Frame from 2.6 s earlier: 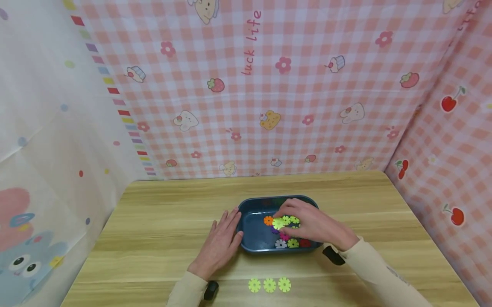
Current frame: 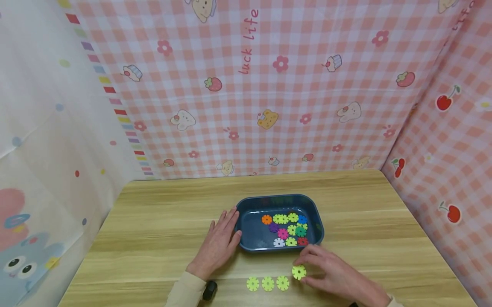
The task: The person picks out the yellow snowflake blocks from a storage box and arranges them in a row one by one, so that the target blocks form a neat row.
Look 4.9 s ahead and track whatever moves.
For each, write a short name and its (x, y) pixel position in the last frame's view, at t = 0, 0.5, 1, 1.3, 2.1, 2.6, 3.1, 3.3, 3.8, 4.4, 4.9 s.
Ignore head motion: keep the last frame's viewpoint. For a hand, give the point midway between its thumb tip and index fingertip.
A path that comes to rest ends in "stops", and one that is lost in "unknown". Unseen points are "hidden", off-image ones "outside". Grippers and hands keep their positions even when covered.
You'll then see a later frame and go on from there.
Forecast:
yellow snowflake block: (299, 272) (299, 279) stops
right hand: (293, 267) (292, 274) (291, 276) (290, 277) (290, 277) (292, 268) (292, 235) (287, 226) (278, 215) (275, 214) (273, 216)

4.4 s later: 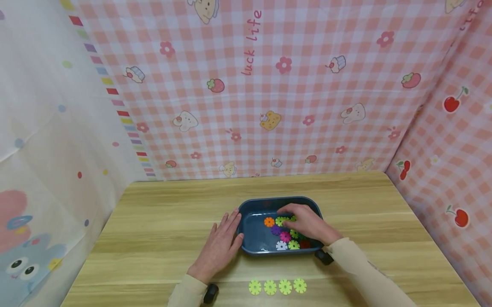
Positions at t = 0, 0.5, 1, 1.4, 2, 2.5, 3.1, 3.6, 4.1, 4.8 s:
yellow snowflake block: (280, 222) (280, 222) (280, 224) (280, 226) (280, 223) (283, 224) (289, 228) (294, 234) (299, 242) (307, 254)
right hand: (277, 216) (276, 219) (276, 222) (276, 223) (275, 222) (280, 222) (284, 227) (289, 232) (294, 239) (301, 250)

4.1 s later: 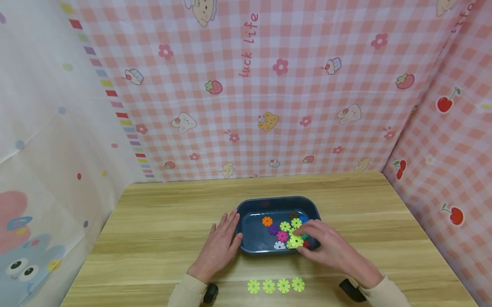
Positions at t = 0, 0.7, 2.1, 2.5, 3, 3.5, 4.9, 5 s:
yellow snowflake block: (297, 240) (304, 252) (312, 277) (312, 281) stops
right hand: (292, 238) (299, 249) (305, 274) (304, 277) (304, 278) (305, 279) (301, 249) (299, 241)

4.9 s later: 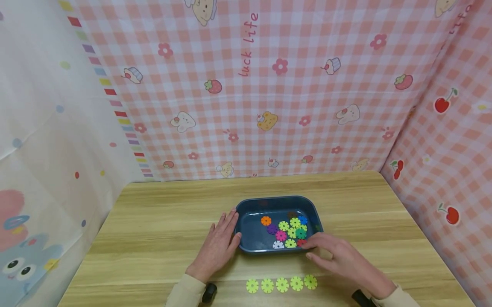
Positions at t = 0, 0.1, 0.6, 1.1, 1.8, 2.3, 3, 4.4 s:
right hand: (300, 248) (298, 241) (288, 224) (283, 220) (279, 221) (278, 222) stops

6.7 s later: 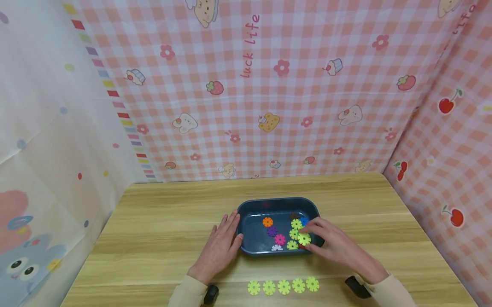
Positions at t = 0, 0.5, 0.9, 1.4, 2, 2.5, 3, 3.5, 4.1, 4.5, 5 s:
yellow snowflake block: (304, 239) (313, 245) (318, 253) (323, 263) (325, 272) (327, 279) stops
right hand: (299, 237) (307, 242) (312, 250) (316, 259) (316, 268) (318, 276) (318, 277) (318, 276) (318, 248) (304, 230) (289, 223)

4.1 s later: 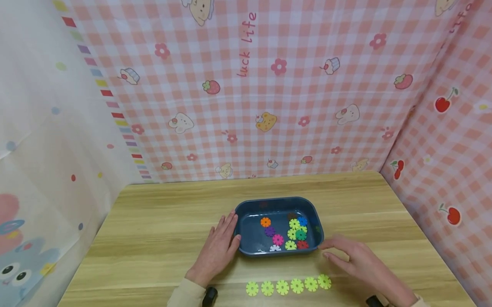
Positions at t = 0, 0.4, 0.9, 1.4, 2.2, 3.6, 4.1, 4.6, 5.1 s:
yellow snowflake block: (294, 224) (294, 224) (294, 224) (294, 224) (284, 227) (279, 229) stops
right hand: (316, 248) (302, 230) (287, 223) (283, 223) (276, 225) (275, 227) stops

